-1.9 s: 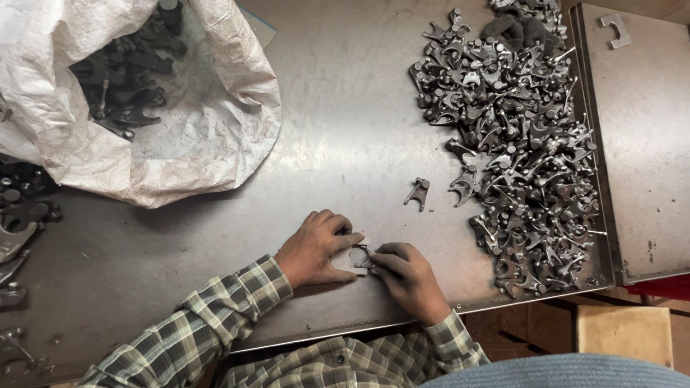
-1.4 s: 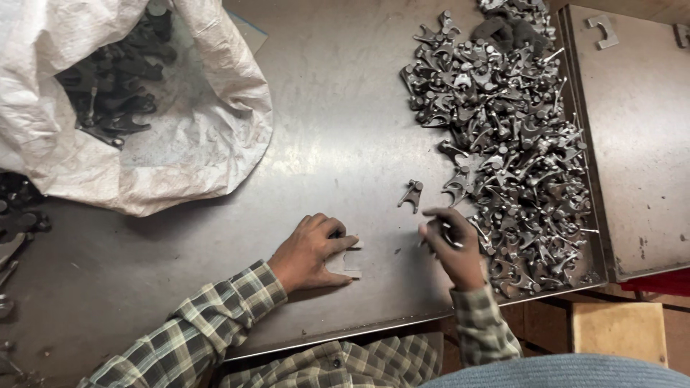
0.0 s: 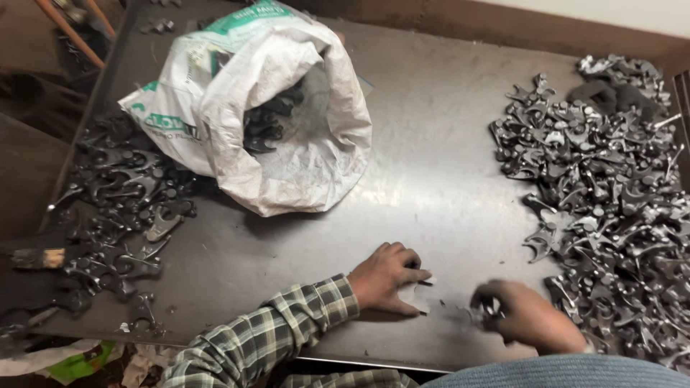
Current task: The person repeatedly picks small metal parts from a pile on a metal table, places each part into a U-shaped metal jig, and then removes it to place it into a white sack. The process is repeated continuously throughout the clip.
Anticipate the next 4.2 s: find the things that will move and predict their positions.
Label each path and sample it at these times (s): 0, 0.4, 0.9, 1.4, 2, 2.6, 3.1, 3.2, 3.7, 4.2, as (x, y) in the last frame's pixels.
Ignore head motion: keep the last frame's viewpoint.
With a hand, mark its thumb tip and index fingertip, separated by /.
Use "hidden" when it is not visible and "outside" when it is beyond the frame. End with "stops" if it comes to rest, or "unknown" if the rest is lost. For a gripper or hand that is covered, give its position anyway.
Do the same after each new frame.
bunch of forked metal parts: (523, 131) (523, 131) (523, 131) (523, 131) (523, 131) (523, 134) (477, 170) (468, 197) (490, 227) (490, 227)
forked metal part: hidden hidden hidden hidden hidden hidden hidden (509, 132) (495, 131) (495, 131)
forked metal part: hidden hidden hidden hidden hidden hidden hidden hidden (471, 310) (447, 304)
left hand: (418, 316)/(429, 277) (412, 293)/(421, 276) (407, 313)/(421, 275) (404, 312)/(420, 274) (405, 318)/(421, 282) (406, 326)/(419, 298) (404, 325)/(421, 287) (404, 322)/(421, 284) (399, 317)/(414, 277) (400, 317)/(416, 276)
right hand: (464, 314)/(466, 297) (354, 375)/(346, 312) unknown

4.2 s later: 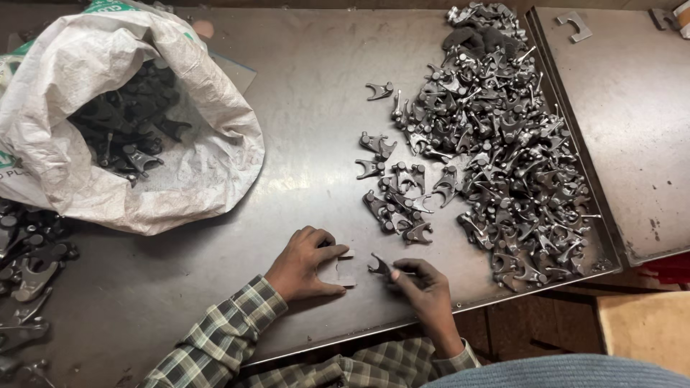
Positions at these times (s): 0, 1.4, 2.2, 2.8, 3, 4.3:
forked metal part: (382, 266) (357, 276) hidden hidden hidden hidden
forked metal part: hidden hidden (389, 269) (363, 272) (363, 272) hidden
forked metal part: (417, 232) (417, 232) (417, 232) (417, 232) (417, 232) (413, 262)
right hand: (395, 276)/(397, 266) (367, 286)/(370, 267) (394, 278)/(402, 260) (376, 279)/(377, 261) (373, 280)/(373, 260) (413, 272)/(416, 254)

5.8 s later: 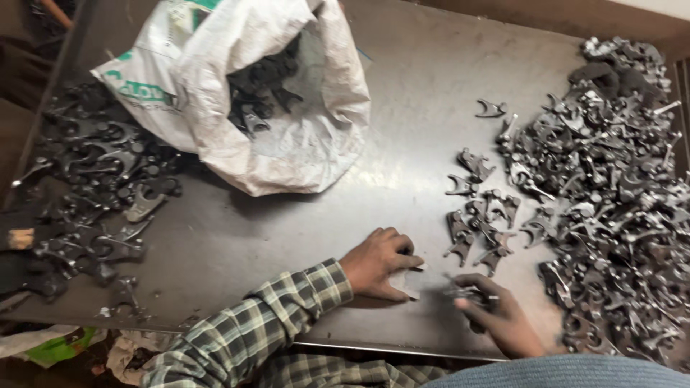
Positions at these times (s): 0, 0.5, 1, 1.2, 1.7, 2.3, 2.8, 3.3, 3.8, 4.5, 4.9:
forked metal part: (460, 248) (460, 250) (460, 289) (453, 289) (426, 285) (346, 213) (268, 141) stops
forked metal part: (458, 225) (458, 225) (458, 225) (458, 225) (458, 225) (456, 224) (455, 223) (455, 280) (420, 286) (471, 313) hidden
right hand: (459, 301)/(456, 278) (475, 267)/(466, 245) (466, 299)/(468, 279) (460, 299)/(462, 281) (443, 297)/(441, 280) (404, 187)/(413, 128) (446, 224)/(456, 210) (452, 291)/(465, 275) (435, 299)/(441, 281) (468, 315)/(461, 298) (449, 248)/(445, 216)

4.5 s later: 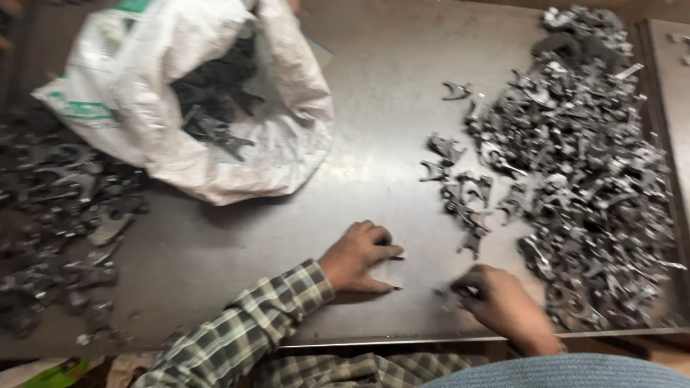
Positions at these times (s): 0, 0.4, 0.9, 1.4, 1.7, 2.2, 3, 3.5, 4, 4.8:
forked metal part: (471, 241) (471, 242) (471, 242) (434, 277) (409, 273) (470, 246) hidden hidden hidden hidden
forked metal part: hidden hidden (459, 211) (459, 211) (459, 211) (459, 211) (450, 211) (439, 266) (401, 273) hidden
right hand: (454, 296)/(447, 280) (423, 234)/(415, 202) (490, 252)/(478, 235) (438, 286)/(444, 264) (422, 282)/(427, 264) (451, 238)/(450, 221) (433, 220)/(449, 204) (437, 276)/(447, 257) (419, 288)/(416, 268) (465, 225)/(479, 210)

